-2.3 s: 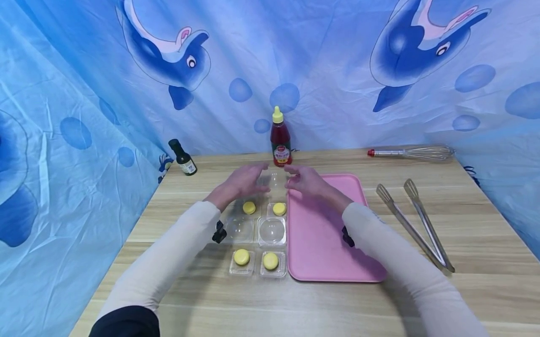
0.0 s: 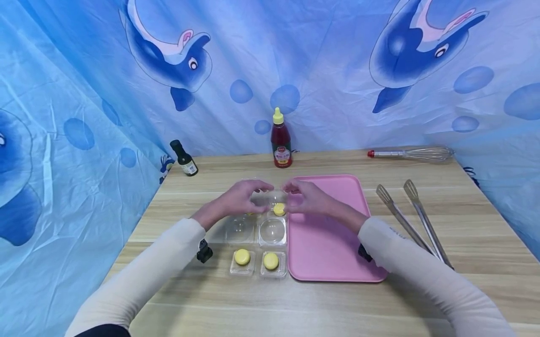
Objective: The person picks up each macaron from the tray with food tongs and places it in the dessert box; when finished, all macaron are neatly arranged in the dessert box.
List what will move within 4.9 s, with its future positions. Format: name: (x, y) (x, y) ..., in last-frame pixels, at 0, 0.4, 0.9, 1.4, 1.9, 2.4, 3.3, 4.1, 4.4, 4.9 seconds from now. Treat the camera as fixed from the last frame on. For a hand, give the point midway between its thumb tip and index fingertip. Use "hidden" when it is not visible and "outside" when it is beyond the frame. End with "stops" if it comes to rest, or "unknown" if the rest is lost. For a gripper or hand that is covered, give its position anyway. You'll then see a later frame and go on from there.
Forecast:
left hand: (266, 200) (268, 203) (269, 201) (268, 201) (268, 203) (269, 201) (268, 201) (261, 188) (244, 172) (231, 180)
right hand: (279, 201) (279, 207) (279, 205) (279, 204) (278, 204) (279, 204) (278, 203) (274, 192) (266, 183) (258, 181)

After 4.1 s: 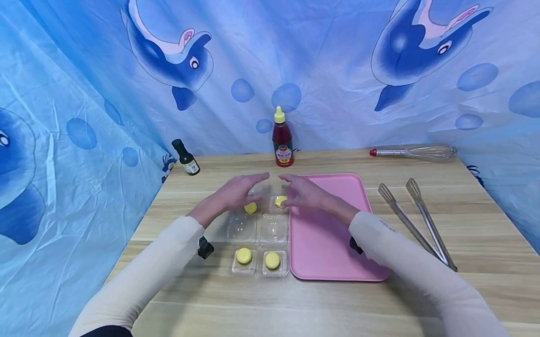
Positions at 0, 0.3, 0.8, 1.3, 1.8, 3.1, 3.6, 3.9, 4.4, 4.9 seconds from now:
clear plastic dessert box lid: hidden (251, 186) (251, 186) (250, 183) (251, 174) (252, 178) (250, 189) (250, 193) (249, 202) (249, 204)
left hand: (262, 187) (245, 171) (232, 179) (234, 181) (237, 174) (237, 177) (239, 189) (238, 193) (238, 199) (238, 202)
right hand: (276, 191) (268, 182) (259, 180) (254, 178) (254, 171) (257, 180) (249, 188) (250, 191) (249, 199) (249, 201)

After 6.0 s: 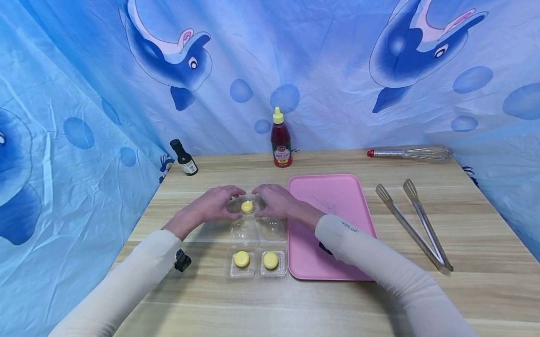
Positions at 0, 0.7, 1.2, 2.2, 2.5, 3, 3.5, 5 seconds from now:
clear plastic dessert box lid: (271, 230) (271, 230) (271, 230) (271, 230) (271, 230) (271, 230) (274, 229) (272, 219)
left hand: (238, 205) (238, 205) (239, 204) (241, 197) (250, 208) (258, 227) (260, 229) (262, 218)
right hand: (248, 204) (248, 203) (249, 203) (258, 197) (265, 204) (277, 224) (278, 231) (280, 214)

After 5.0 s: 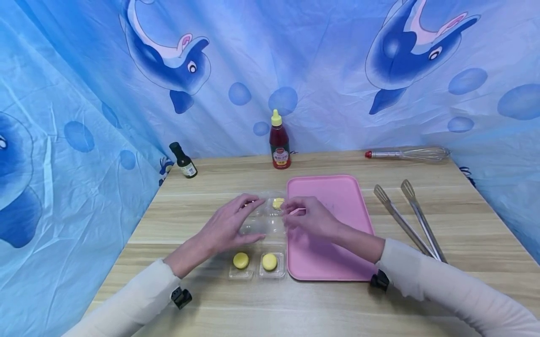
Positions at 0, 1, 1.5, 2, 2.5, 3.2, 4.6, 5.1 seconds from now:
clear plastic dessert box lid: (270, 220) (273, 222) (269, 229) (269, 246) (269, 259) stops
left hand: (261, 219) (262, 222) (258, 229) (258, 247) (258, 261) (259, 266) (236, 221) (225, 228)
right hand: (278, 215) (284, 223) (270, 232) (269, 247) (271, 261) (270, 268) (258, 233) (251, 231)

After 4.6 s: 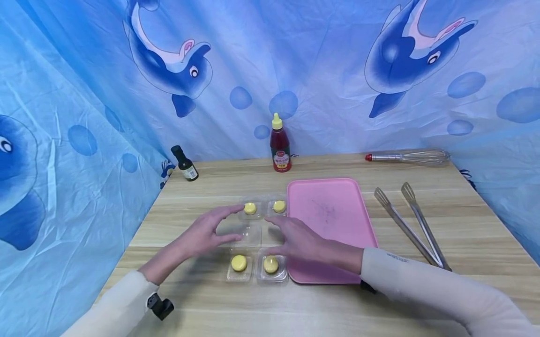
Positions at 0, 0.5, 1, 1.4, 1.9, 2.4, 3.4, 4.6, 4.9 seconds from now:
clear plastic dessert box lid: (247, 234) (247, 234) (245, 234) (246, 232) (245, 230) (247, 225) (249, 220) (241, 238) (240, 246)
left hand: (237, 224) (226, 230) (229, 233) (230, 234) (230, 229) (234, 223) (235, 220) (232, 238) (229, 247)
right hand: (259, 236) (252, 233) (250, 233) (249, 235) (247, 230) (250, 225) (256, 219) (242, 239) (241, 248)

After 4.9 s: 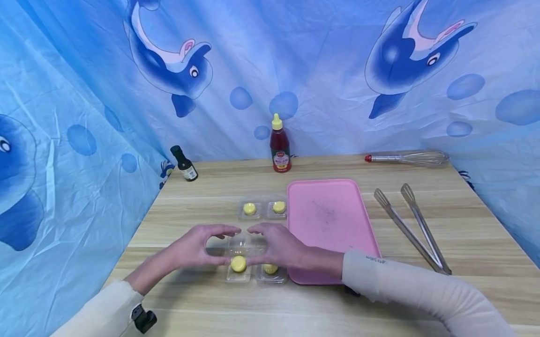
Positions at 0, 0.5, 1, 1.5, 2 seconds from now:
clear plastic dessert box lid: (240, 247) (239, 262) stops
left hand: (229, 248) (225, 263) (225, 269) stops
right hand: (241, 248) (238, 266) (237, 271) (238, 272) (242, 267)

